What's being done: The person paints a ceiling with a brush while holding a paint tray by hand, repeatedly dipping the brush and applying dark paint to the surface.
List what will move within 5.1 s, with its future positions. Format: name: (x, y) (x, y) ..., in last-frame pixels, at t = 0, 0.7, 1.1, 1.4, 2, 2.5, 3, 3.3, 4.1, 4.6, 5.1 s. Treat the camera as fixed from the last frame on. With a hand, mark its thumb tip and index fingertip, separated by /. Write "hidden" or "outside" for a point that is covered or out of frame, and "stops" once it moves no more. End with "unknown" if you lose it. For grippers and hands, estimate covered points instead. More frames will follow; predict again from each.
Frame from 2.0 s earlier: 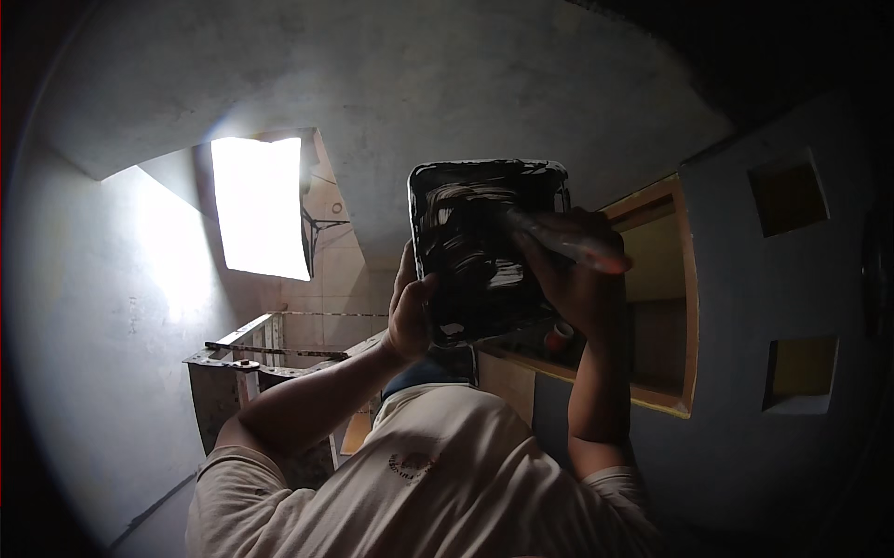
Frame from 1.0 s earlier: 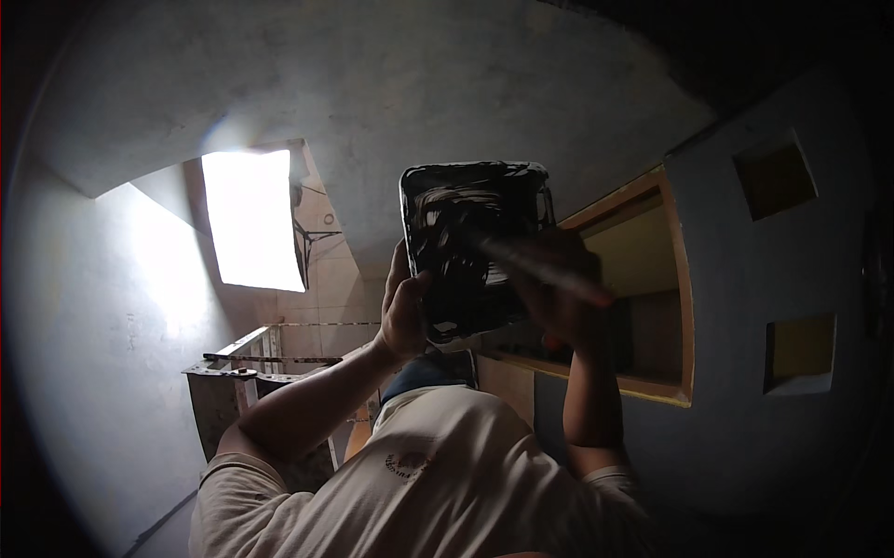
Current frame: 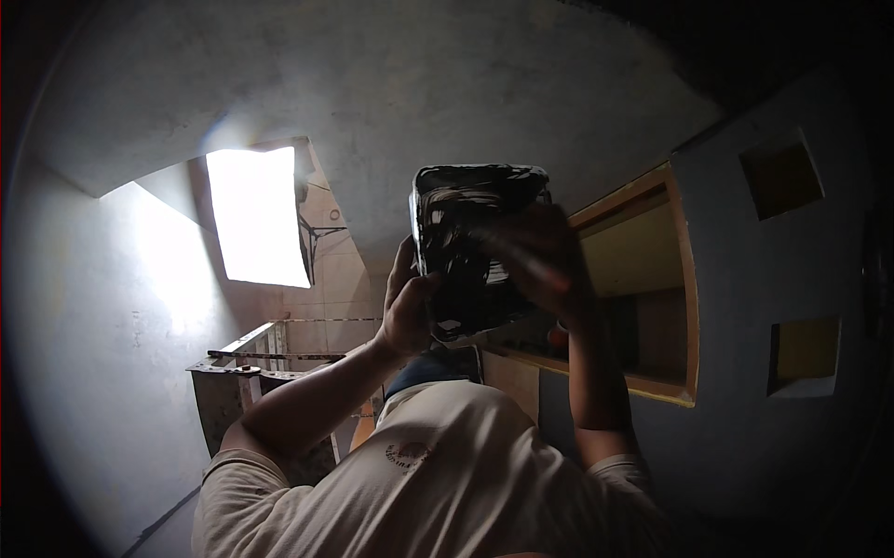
paint-smeared plastic tray: (478, 248) (472, 245) (474, 242) (467, 240) (458, 236) (455, 227) (441, 215) (449, 227) (458, 228) stops
paintbrush with red-tipped handle: (517, 254) (517, 229) (529, 253) (548, 265) (585, 289) (575, 264) (576, 269) (584, 249) outside outside outside
left hand: (431, 277)/(444, 237) (430, 286)/(440, 241) (429, 283)/(439, 238) (432, 268)/(437, 241) (417, 256)/(430, 238) (431, 268)/(424, 227) (426, 268)/(405, 221) (426, 268)/(426, 241) (438, 261)/(426, 233) (446, 260)/(435, 239) (447, 258)/(433, 238)
right hand: (490, 254)/(477, 234) (497, 235)/(497, 219) (507, 262)/(508, 245) (538, 271)/(531, 250) (578, 290)/(575, 264) (578, 259)/(579, 261) (588, 272)/(585, 268) (609, 260)/(596, 245) outside outside outside

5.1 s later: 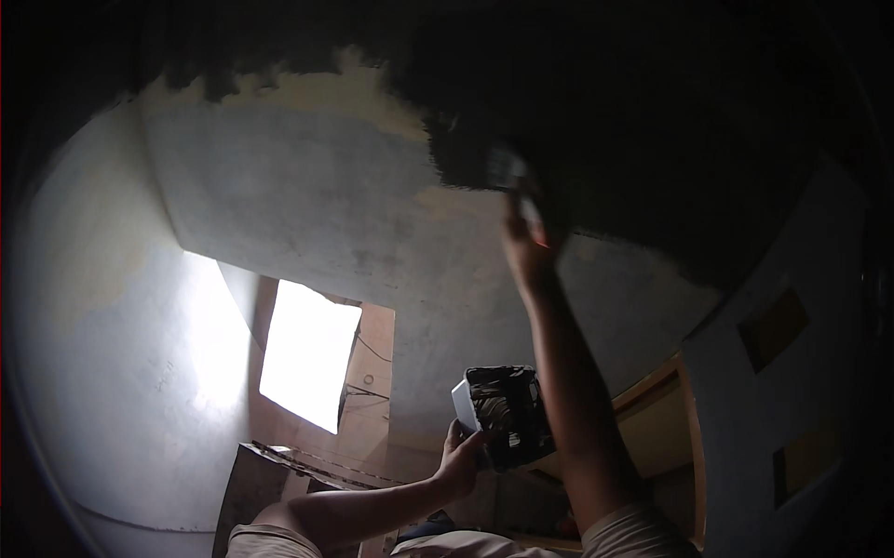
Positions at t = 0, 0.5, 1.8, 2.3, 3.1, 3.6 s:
paint-smeared plastic tray: (503, 416) (482, 415) (506, 415) stops
paintbrush with red-tipped handle: (517, 184) (423, 135) (403, 203) (406, 77) (352, 193) (353, 113)
right hand: (505, 187)/(517, 170) (425, 141)/(428, 126) (406, 210)/(397, 192) (407, 97)/(408, 88) (351, 188)/(353, 188) (359, 101)/(349, 100)

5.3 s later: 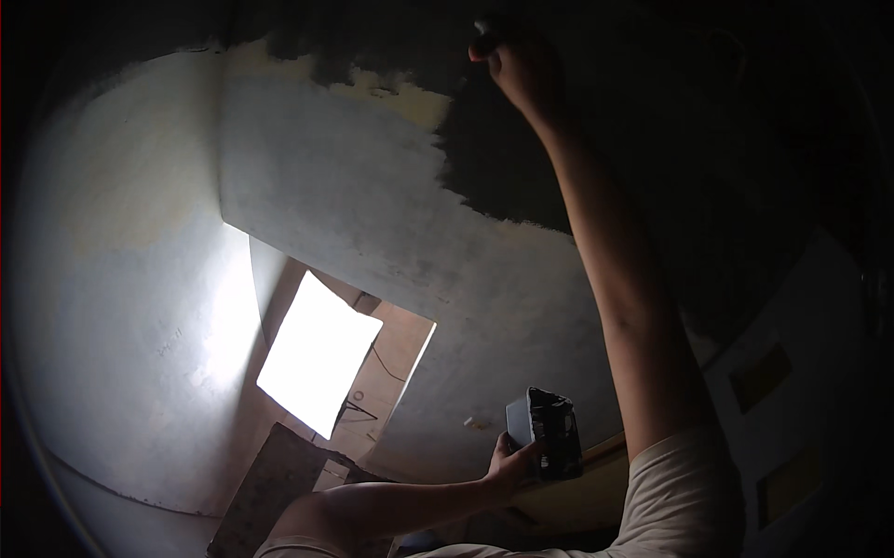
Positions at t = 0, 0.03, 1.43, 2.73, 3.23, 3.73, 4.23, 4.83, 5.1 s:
paintbrush with red-tipped handle: (485, 35) (475, 54) (447, 206) (605, 180) (514, 265) (517, 271) (553, 174) (489, 295) (567, 167)
right hand: (478, 63)/(470, 50) (478, 68)/(468, 54) (452, 213)/(443, 196) (591, 181)/(598, 171) (521, 268)/(509, 254) (520, 285)/(513, 263) (556, 189)/(550, 177) (490, 301)/(489, 292) (563, 172)/(555, 158)

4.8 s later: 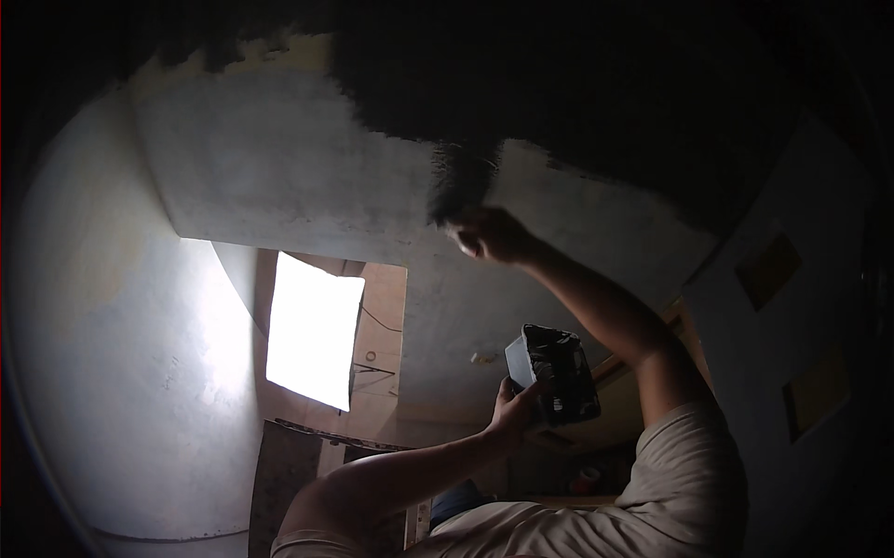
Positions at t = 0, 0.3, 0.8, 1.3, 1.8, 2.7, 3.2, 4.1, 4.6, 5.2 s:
paintbrush with red-tipped handle: (455, 230) (504, 67) (470, 175) (551, 147) (526, 145) (570, 91) (542, 173) (592, 160) (562, 184) (603, 281)
left hand: (542, 383)/(530, 374) (543, 384)/(532, 376) (544, 385)/(532, 376) (543, 387)/(530, 376) (539, 387)/(529, 377) (541, 388)/(529, 377) (538, 389)/(529, 376) (540, 387)/(530, 376) (527, 392)/(526, 378) (526, 407)/(526, 389)
right hand: (458, 236)/(455, 227) (500, 74)/(488, 61) (479, 185)/(463, 154) (552, 158)/(551, 130) (532, 152)/(516, 128) (559, 107)/(556, 85) (541, 179)/(537, 160) (589, 177)/(593, 157) (560, 192)/(555, 167) (594, 286)/(597, 270)

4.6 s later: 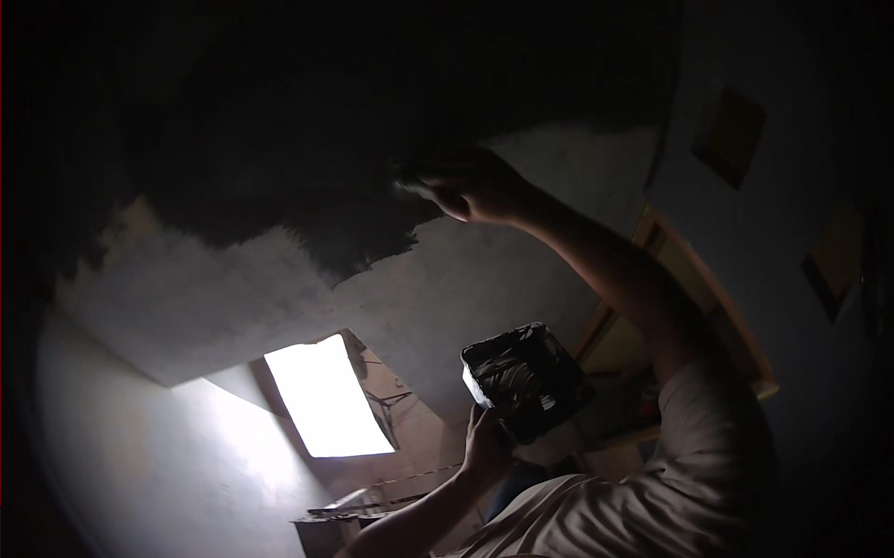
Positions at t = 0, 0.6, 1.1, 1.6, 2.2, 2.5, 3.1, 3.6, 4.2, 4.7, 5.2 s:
paintbrush with red-tipped handle: (426, 190) (537, 256) (655, 351) (648, 348) (667, 351) (595, 375) (601, 383) (617, 378) (593, 404) (559, 407) (560, 393)
left hand: (505, 407)/(504, 388) (510, 423)/(507, 401) (472, 419)/(486, 414) (484, 419)/(502, 402) (474, 444)/(493, 422) (487, 449)/(486, 415) (496, 452)/(488, 415) (476, 451)/(499, 434) (511, 455)/(489, 412) (483, 434)/(506, 405) (492, 436)/(510, 407)
right hand: (431, 198)/(407, 178) (529, 268)/(525, 248) (672, 358)/(667, 352) (660, 349)/(659, 340) (668, 360)/(672, 345) (580, 376)/(574, 359) (586, 383)/(582, 362) (604, 380)/(609, 365) (566, 399)/(571, 381) (558, 416)/(553, 405) (554, 403)/(558, 385)

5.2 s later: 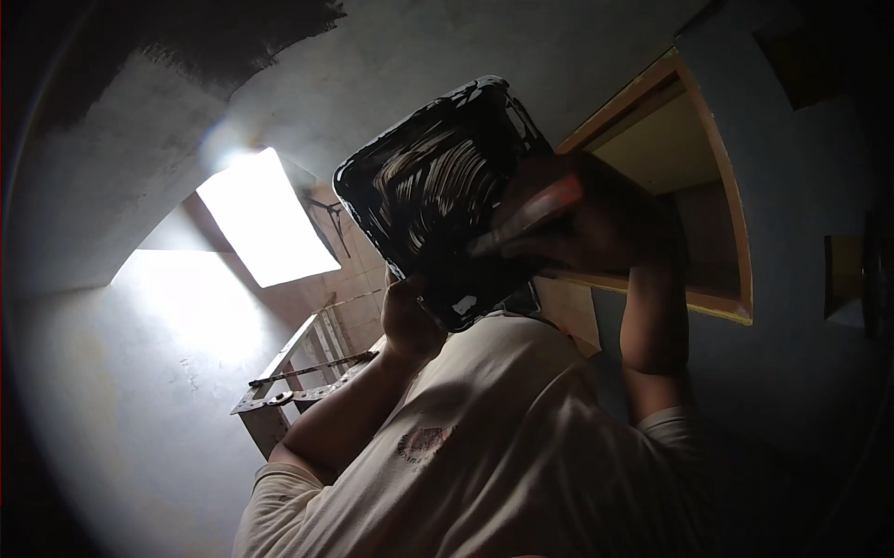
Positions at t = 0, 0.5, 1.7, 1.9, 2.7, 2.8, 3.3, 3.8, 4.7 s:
paint-smeared plastic tray: (444, 199) (442, 200) (467, 193) (473, 199) (470, 203) (473, 206) (487, 216) (497, 226) (505, 226)
paintbrush with red-tipped handle: (511, 227) (499, 230) (472, 224) (512, 224) (627, 223) (631, 229) (635, 246) (616, 275) (645, 251)
left hand: (413, 277)/(441, 231) (406, 277)/(444, 258) (410, 305)/(437, 271) (423, 290)/(450, 265) (422, 274)/(438, 263) (419, 279)/(442, 264) (431, 288)/(451, 258) (446, 282)/(467, 251) (443, 264)/(477, 238)
right hand: (500, 242)/(510, 214) (499, 258)/(494, 229) (450, 238)/(457, 207) (475, 231)/(480, 199) (627, 226)/(634, 200) (621, 238)/(628, 211) (624, 259)/(618, 239) (606, 279)/(601, 261) (641, 271)/(626, 248)

